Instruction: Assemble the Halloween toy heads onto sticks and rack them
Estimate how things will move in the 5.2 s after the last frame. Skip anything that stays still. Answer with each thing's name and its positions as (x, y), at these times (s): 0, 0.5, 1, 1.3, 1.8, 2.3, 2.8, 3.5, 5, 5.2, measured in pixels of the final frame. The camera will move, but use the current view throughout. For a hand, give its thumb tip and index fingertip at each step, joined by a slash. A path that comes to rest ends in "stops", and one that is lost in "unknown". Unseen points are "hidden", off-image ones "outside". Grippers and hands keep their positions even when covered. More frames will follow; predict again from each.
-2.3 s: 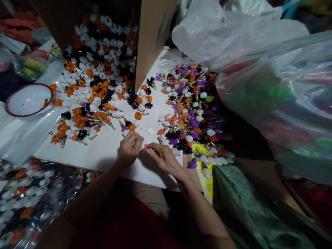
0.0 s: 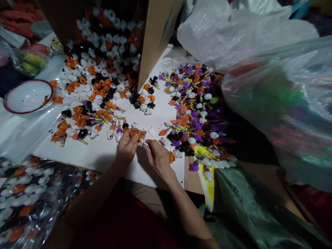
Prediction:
orange pumpkin head: (135, 135) (128, 141) (89, 116) hidden hidden hidden hidden hidden hidden hidden
stick with white spinner: (144, 143) (136, 146) hidden hidden hidden hidden hidden hidden hidden hidden
white ghost head: hidden hidden hidden hidden (144, 132) (145, 152) (135, 149) (133, 155) (137, 159) (139, 165)
stick with white spinner: hidden hidden hidden hidden (153, 132) (149, 140) (145, 148) (142, 154) (146, 160) (147, 164)
left hand: (138, 134)/(136, 130) (130, 142)/(130, 137) (107, 115)/(103, 107) (150, 109)/(153, 109) (149, 137)/(148, 129) (143, 154)/(148, 144) (141, 154)/(138, 145) (140, 161)/(139, 150) (146, 168)/(143, 154) (145, 173)/(146, 160)
right hand: (144, 144)/(142, 144) (138, 141)/(137, 150) (166, 130)/(165, 128) (173, 124)/(172, 123) (158, 134)/(153, 130) (145, 148)/(148, 157) (146, 152)/(143, 145) (144, 155)/(144, 159) (149, 163)/(146, 161) (145, 166)/(145, 167)

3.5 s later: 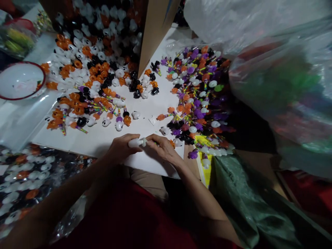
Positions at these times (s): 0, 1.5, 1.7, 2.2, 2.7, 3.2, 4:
white ghost head: (134, 143) (139, 147) (140, 152) (137, 146) (109, 111) hidden hidden
stick with white spinner: (144, 142) (148, 147) (149, 151) (147, 146) hidden hidden hidden
stick with orange spinner: hidden hidden hidden hidden (163, 118) (165, 106) hidden
black toy head: hidden hidden hidden hidden hidden (138, 93) (138, 133)
left hand: (141, 149)/(140, 138) (147, 155)/(144, 142) (147, 160)/(147, 147) (144, 150)/(143, 139) (120, 115)/(119, 107) (146, 96)/(143, 95) (142, 129)/(141, 129)
right hand: (146, 143)/(145, 147) (151, 151)/(148, 149) (146, 153)/(146, 154) (150, 147)/(148, 142) (164, 118)/(163, 114) (167, 111)/(165, 111) (144, 131)/(141, 142)

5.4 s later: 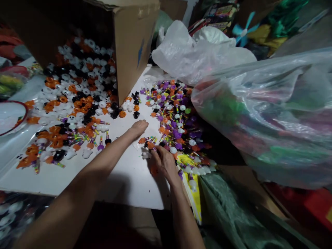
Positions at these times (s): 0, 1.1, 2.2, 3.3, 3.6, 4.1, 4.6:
orange pumpkin head: hidden (118, 118) (113, 136) (99, 156) (100, 160) (98, 166) (110, 169)
stick with orange spinner: (143, 140) (143, 140) (125, 145) (111, 160) (115, 164) (108, 171) (122, 170)
left hand: (145, 131)/(148, 129) (121, 150)/(124, 149) (115, 131)/(114, 128) (106, 153)/(105, 150) (107, 157)/(107, 154) (103, 161)/(105, 157) (112, 161)/(114, 159)
right hand: (153, 151)/(152, 149) (124, 163)/(124, 168) (128, 149)/(128, 148) (112, 165)/(112, 163) (112, 166)/(113, 164) (110, 166)/(109, 173) (123, 174)/(120, 165)

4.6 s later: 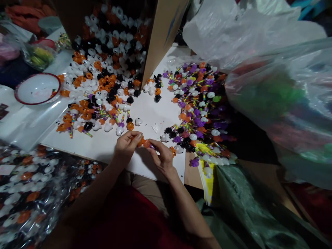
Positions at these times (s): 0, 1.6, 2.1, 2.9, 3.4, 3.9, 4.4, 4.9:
stick with black spinner: hidden (143, 132) (147, 138) hidden hidden hidden hidden hidden
stick with black spinner: (168, 131) (168, 131) (168, 131) (165, 120) (153, 128) (154, 132) (147, 142) (144, 151)
black toy head: hidden hidden hidden hidden (145, 124) (146, 130) (136, 135) (139, 153)
right hand: (149, 148)/(146, 140) (147, 137)/(146, 136) (145, 136)/(143, 145) (166, 124)/(164, 124) (157, 132)/(156, 130) (156, 136)/(154, 133) (152, 145)/(148, 142) (144, 147)/(143, 157)

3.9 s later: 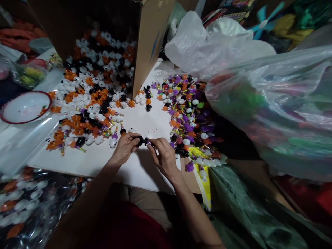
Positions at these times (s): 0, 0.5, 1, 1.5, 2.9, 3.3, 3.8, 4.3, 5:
stick with black spinner: (147, 141) (141, 152) (138, 162) hidden hidden hidden hidden hidden hidden
black toy head: (140, 140) (130, 146) (134, 164) hidden hidden hidden hidden hidden hidden
stick with black spinner: hidden hidden hidden hidden (159, 120) (152, 132) (143, 146) (143, 148) hidden
white ghost head: hidden hidden hidden hidden hidden (142, 130) (136, 139) hidden hidden
left hand: (140, 138)/(137, 136) (138, 150)/(134, 143) (139, 167)/(137, 157) (144, 101)/(146, 96) (135, 119)/(136, 114) (150, 130)/(148, 130) (134, 131)/(135, 131) unknown
right hand: (149, 145)/(147, 142) (146, 155)/(142, 152) (138, 158)/(138, 168) (177, 127)/(171, 124) (160, 122)/(161, 118) (154, 136)/(152, 128) (145, 151)/(141, 142) (145, 148)/(142, 152) (155, 132)/(156, 132)

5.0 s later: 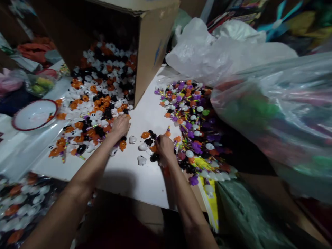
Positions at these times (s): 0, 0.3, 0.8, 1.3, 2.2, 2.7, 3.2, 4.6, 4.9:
stick with black spinner and purple collar: hidden (156, 141) (130, 197) (128, 171) (138, 141) (142, 151) (149, 138) (144, 164) (144, 166)
orange pumpkin head: hidden hidden hidden hidden hidden hidden (136, 132) (135, 165) (135, 164)
left hand: (131, 124)/(134, 122) (152, 137)/(152, 134) (113, 151)/(115, 151) (98, 112)/(99, 117) (127, 126)/(129, 127) (121, 115)/(120, 113) (139, 134)/(138, 128) (138, 168)/(142, 162) (143, 167)/(142, 164)
right hand: (158, 140)/(158, 140) (158, 145)/(156, 144) (138, 196)/(138, 197) (133, 177)/(135, 178) (144, 146)/(142, 142) (148, 155)/(146, 153) (154, 145)/(150, 140) (148, 167)/(145, 161) (146, 169)/(142, 162)

